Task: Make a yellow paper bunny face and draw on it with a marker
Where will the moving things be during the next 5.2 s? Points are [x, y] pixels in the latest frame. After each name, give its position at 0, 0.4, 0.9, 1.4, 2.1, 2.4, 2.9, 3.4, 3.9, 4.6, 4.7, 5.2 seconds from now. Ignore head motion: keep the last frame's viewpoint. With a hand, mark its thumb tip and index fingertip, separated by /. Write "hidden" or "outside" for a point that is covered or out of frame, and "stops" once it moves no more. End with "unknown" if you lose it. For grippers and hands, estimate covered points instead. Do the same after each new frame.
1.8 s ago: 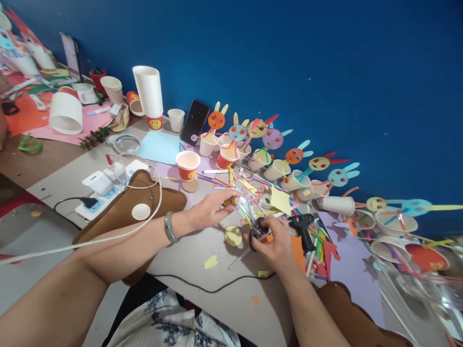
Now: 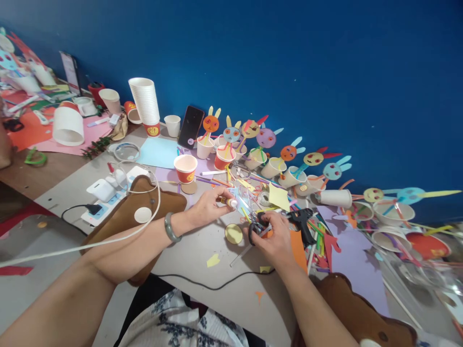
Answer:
right hand: [248, 224]/[260, 224] [248, 224]/[264, 230] [245, 229]/[258, 230] [243, 230]/[256, 232] [249, 227]/[262, 237] [249, 227]/[264, 233] [247, 230]/[260, 232] [248, 231]/[261, 235] [252, 226]/[264, 233] [247, 228]/[259, 231] [247, 228]/[259, 230] [252, 224]/[263, 231]

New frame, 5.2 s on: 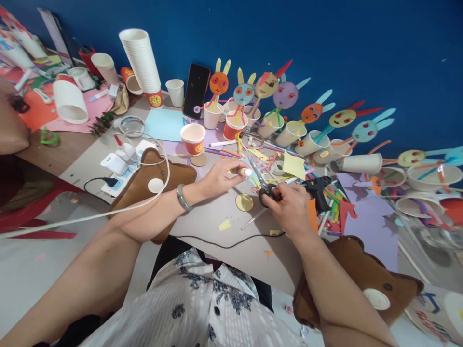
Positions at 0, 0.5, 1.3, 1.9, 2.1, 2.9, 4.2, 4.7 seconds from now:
black-handled scissors: [263, 187] [260, 190] [258, 189] [259, 189] [260, 189] [263, 192] [278, 195] [290, 202]
yellow glue stick: [240, 171] [236, 170] [234, 171] [235, 170] [236, 170] [231, 169] [230, 165] [232, 165]
left hand: [248, 175]/[248, 174] [245, 175]/[247, 171] [242, 175]/[244, 173] [244, 173]/[244, 174] [246, 172]/[244, 174] [249, 175]/[244, 167] [243, 167]/[238, 173] [241, 171]/[240, 170]
right hand: [265, 193]/[277, 199] [259, 197]/[272, 197] [259, 193]/[271, 199] [258, 197]/[273, 199] [260, 195]/[272, 201] [261, 194]/[273, 197] [272, 195]/[274, 190] [246, 176]/[248, 166]

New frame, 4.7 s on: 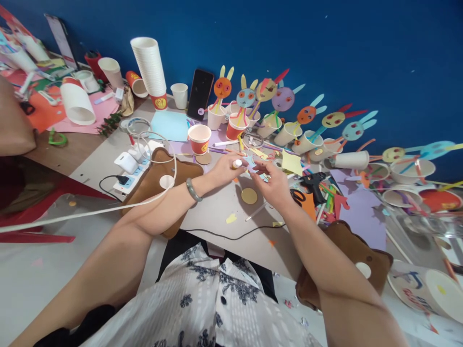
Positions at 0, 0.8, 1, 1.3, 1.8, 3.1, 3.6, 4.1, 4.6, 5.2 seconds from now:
yellow glue stick: [237, 163] [250, 170] [255, 171] [256, 171] [250, 170] [241, 174] [244, 174] [238, 177] [238, 177] [254, 168]
left hand: [245, 168]/[245, 167] [246, 155]/[249, 160] [238, 160]/[235, 164] [227, 165]/[228, 164] [222, 189]/[231, 186] [223, 186]/[231, 184] [222, 186]/[231, 185] [225, 185]/[226, 188] [224, 185]/[225, 188] [223, 186]/[233, 183]
right hand: [250, 173]/[252, 163] [244, 172]/[252, 173] [248, 174]/[256, 174] [254, 173]/[256, 174] [247, 170]/[249, 173] [237, 176]/[236, 174] [241, 175]/[241, 175] [234, 179]/[234, 178] [234, 179]/[235, 178] [250, 169]/[252, 170]

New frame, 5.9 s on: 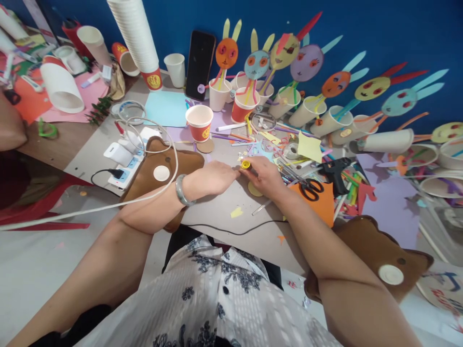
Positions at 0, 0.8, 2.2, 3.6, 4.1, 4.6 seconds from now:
yellow glue stick: [245, 166] [248, 167] [255, 163] [262, 158] [260, 163] [252, 166]
left hand: [227, 176]/[232, 178] [226, 177]/[235, 176] [227, 177]/[238, 175] [232, 170]/[239, 172] [234, 167]/[242, 170] [236, 167]/[242, 168]
right hand: [241, 170]/[238, 163] [242, 170]/[244, 167] [249, 165]/[251, 164] [258, 159]/[260, 158] [253, 166]/[255, 163] [247, 170]/[247, 166]

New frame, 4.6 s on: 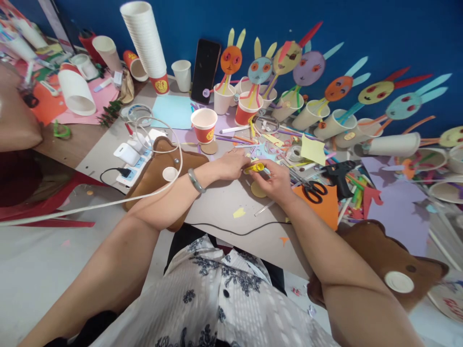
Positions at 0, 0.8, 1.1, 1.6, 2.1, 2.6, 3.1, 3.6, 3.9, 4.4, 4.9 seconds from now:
yellow glue stick: [255, 168] [255, 163] [257, 162] [266, 164] [263, 161] [254, 163] [254, 161] [253, 162] [253, 162] [251, 164] [266, 157]
left hand: [239, 168]/[245, 169] [242, 167]/[247, 169] [240, 167]/[246, 169] [235, 168]/[247, 169] [235, 174]/[239, 178] [230, 176]/[234, 179] [231, 176]/[237, 179] stops
right hand: [250, 171]/[250, 168] [248, 167]/[251, 168] [249, 167]/[253, 169] [260, 159]/[265, 163] [257, 161]/[263, 163] [248, 166]/[251, 165] [248, 164]/[252, 166] [246, 165]/[252, 167] [246, 164]/[252, 167] [244, 165]/[252, 166] [257, 157]/[266, 161]

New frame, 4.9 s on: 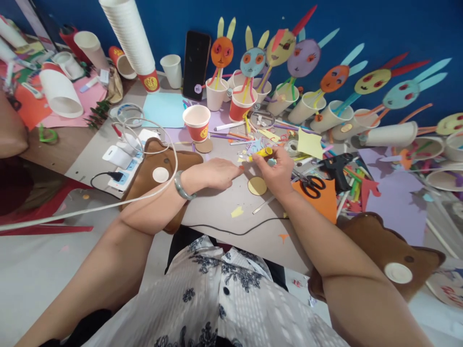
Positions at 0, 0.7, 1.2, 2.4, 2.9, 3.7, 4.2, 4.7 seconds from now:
yellow glue stick: [262, 153] [274, 148] [264, 150] [263, 158] [257, 161] [258, 157] stops
small orange paper piece: [242, 169] [243, 163] [244, 159] [249, 160] [249, 160] [251, 161] [251, 162] [288, 144]
left hand: [227, 178]/[235, 178] [233, 169]/[237, 170] [237, 168]/[242, 162] [238, 168]/[246, 159] [240, 168]/[247, 157] [242, 169]/[250, 158] [242, 171]/[251, 161] [248, 181]/[257, 177]
right hand: [253, 154]/[262, 158] [272, 148]/[281, 149] [261, 157]/[266, 148] [250, 162]/[251, 159] [245, 166]/[248, 163] [255, 162]/[258, 162] [253, 161]/[257, 164] [285, 145]/[291, 151]

